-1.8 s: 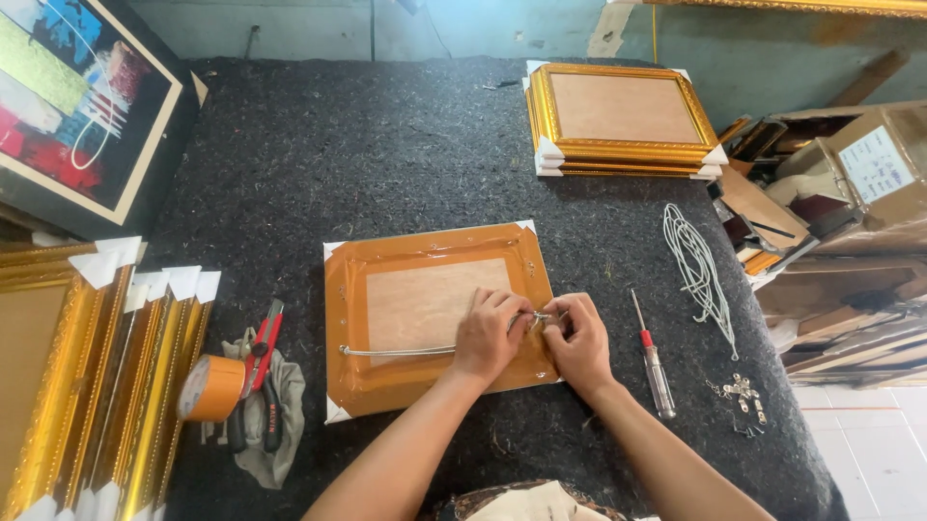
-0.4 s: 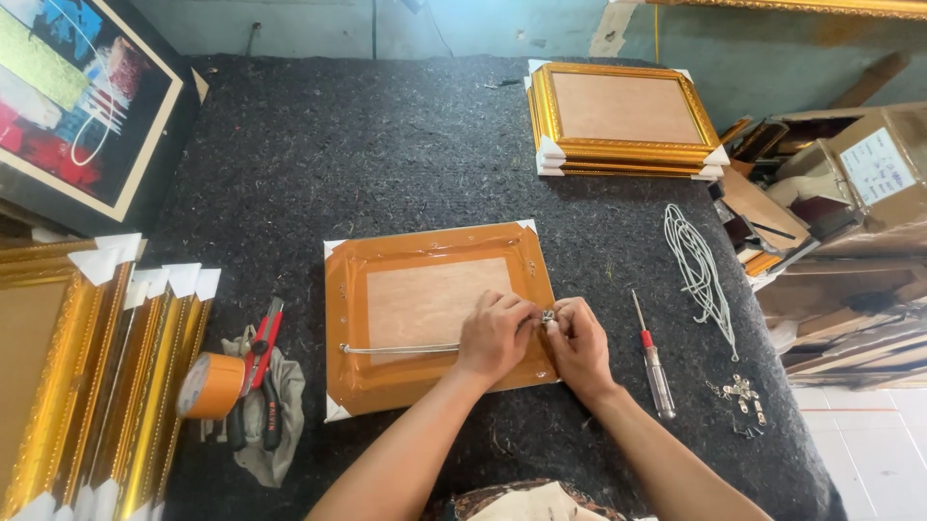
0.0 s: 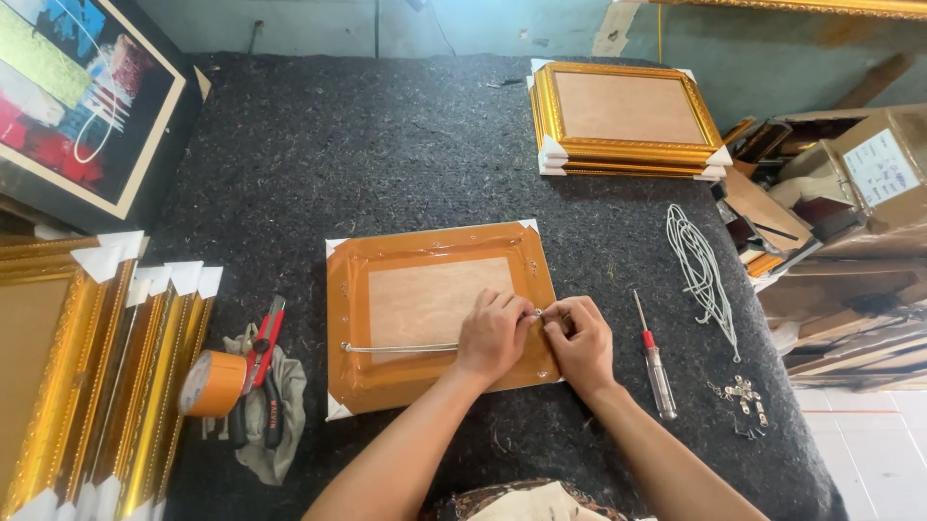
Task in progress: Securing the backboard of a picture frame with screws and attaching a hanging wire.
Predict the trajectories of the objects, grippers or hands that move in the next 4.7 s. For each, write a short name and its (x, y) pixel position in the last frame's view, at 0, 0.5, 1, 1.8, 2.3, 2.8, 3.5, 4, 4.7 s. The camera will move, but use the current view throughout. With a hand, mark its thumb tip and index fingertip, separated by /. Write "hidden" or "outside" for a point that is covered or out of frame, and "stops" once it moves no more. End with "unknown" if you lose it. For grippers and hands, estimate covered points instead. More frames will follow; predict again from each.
small metal D-ring hanger: (542, 314) (541, 315) (545, 313) (573, 293) (543, 303) (540, 312) stops
left hand: (530, 322)/(527, 318) (531, 322)/(527, 318) (531, 319)/(526, 316) (515, 303)/(512, 299) (541, 317)/(537, 313) (534, 322)/(534, 315) (529, 319)/(530, 314) (530, 322)/(531, 319) (523, 318)/(525, 312)
right hand: (550, 322)/(549, 315) (548, 320)/(546, 314) (556, 314)/(556, 308) (574, 302)/(575, 288) (548, 322)/(546, 290) (551, 316)/(545, 308) (542, 321)/(540, 310) stops

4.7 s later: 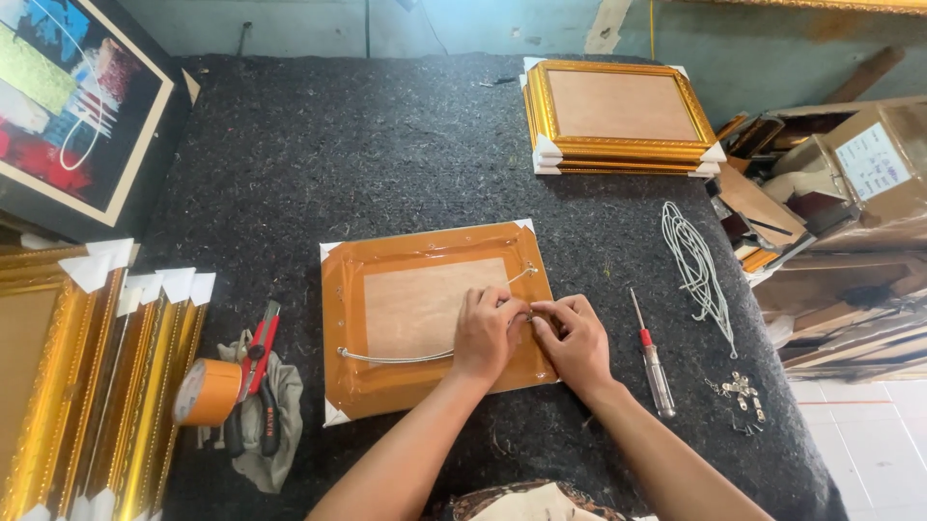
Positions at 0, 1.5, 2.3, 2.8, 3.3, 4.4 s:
small metal D-ring hanger: (530, 313) (535, 314) (535, 314) (534, 314) (534, 314) (585, 322)
right hand: (538, 320)/(535, 306) (540, 320)/(539, 316) (541, 321)/(541, 316) (540, 324)/(542, 312) (539, 322)/(539, 316) (591, 323)/(582, 324)

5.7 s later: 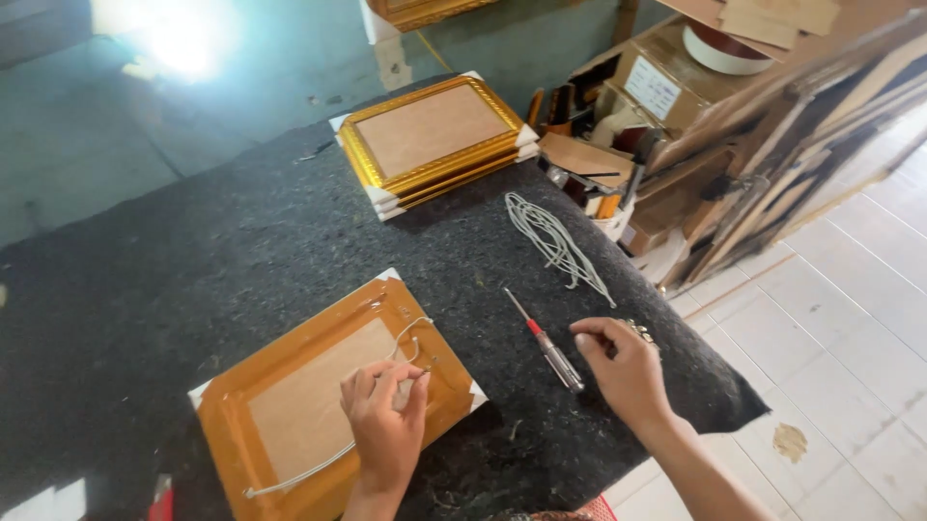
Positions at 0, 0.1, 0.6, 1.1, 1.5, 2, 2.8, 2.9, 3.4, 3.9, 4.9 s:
small metal D-ring hanger: hidden hidden (339, 430) (348, 432) (350, 435) (354, 436) (392, 405) (378, 417) (360, 423) (376, 420) (372, 446)
left hand: (423, 374)/(418, 377) (410, 383)/(405, 386) (338, 440)/(322, 450) (346, 436)/(325, 439) (346, 439)/(333, 437) (335, 449)/(334, 450) (368, 440)/(343, 452) (360, 440)/(351, 441) (338, 435)/(338, 442) (337, 434)/(363, 440) (358, 441)/(367, 463)
right hand: (582, 339)/(572, 331) (516, 353)/(505, 349) (352, 422)/(350, 431) (365, 423)/(361, 431) (368, 426)/(366, 434) (372, 423)/(386, 443) (401, 397)/(400, 415) (399, 402)/(397, 417) (384, 411)/(377, 421) (401, 395)/(396, 425) (364, 449)/(367, 442)

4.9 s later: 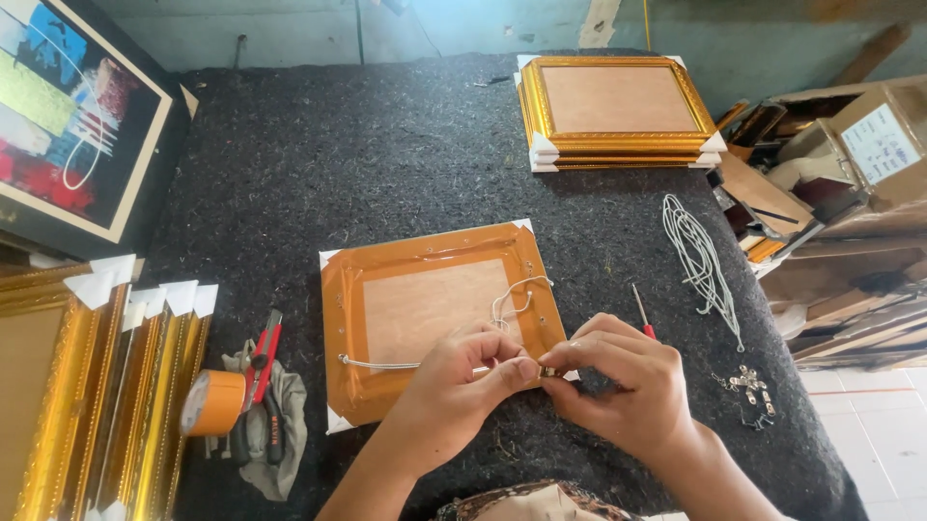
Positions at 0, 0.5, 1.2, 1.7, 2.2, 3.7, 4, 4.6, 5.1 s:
small metal D-ring hanger: (547, 370) (548, 369) (563, 381) (657, 391) (760, 401) (781, 378) hidden hidden hidden
left hand: (537, 360)/(530, 383) (535, 362)/(534, 377) (554, 370)/(547, 390) (646, 384)/(635, 392) (752, 394)/(739, 401) (774, 385)/(776, 372) (774, 379)/(784, 369) (777, 368)/(778, 364) (781, 375)/(783, 375)
right hand: (542, 370)/(548, 365) (543, 370)/(551, 364) (594, 385)/(593, 383) (768, 410)/(767, 404) (769, 384)/(760, 380) (790, 402)/(791, 392) (790, 378)/(790, 364) (791, 387)/(794, 381) (813, 390)/(809, 385)

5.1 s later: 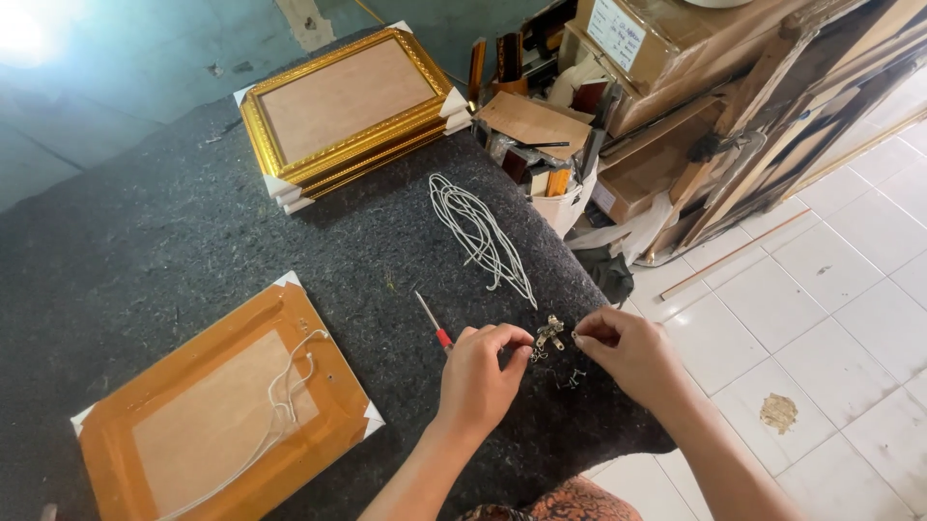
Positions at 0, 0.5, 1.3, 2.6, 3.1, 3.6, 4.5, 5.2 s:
doubled length of white hanging cord: (268, 437) (268, 437) (268, 437) (159, 501) (143, 405) (131, 358) outside (321, 402)
left hand: (527, 349)/(531, 347) (433, 387)/(439, 385) outside outside outside outside outside (65, 507)/(101, 500)
right hand: (577, 342)/(576, 336) (587, 336)/(579, 331) (277, 495)/(280, 491) outside outside outside outside (324, 416)/(325, 465)

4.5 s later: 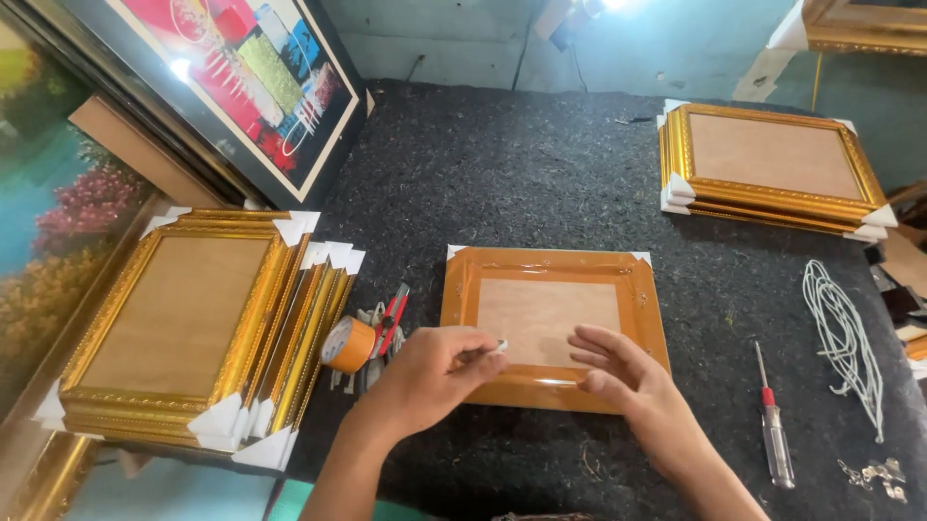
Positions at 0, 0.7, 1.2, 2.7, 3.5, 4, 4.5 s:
picture frame with orange-taped back: (550, 326) (550, 326) (550, 326) (567, 323) (586, 324) (573, 321) (573, 321)
doubled length of white hanging cord: (500, 347) (643, 363) (847, 342) hidden hidden hidden hidden
screwdriver with clear and red handle: (771, 415) (771, 415) (771, 415) (771, 415) (683, 363) (551, 337) (542, 339)
left hand: (508, 356)/(500, 373) (628, 318)/(627, 329) (878, 265)/(870, 277) (546, 377)/(522, 328) (486, 351)/(475, 326) (483, 354)/(479, 333) (474, 354)/(479, 339)
right hand: (588, 373)/(576, 333) (755, 389)/(729, 422) outside/(920, 394) (679, 398)/(682, 380) (686, 373)/(677, 345) (549, 345)/(533, 330) (534, 344)/(522, 334)

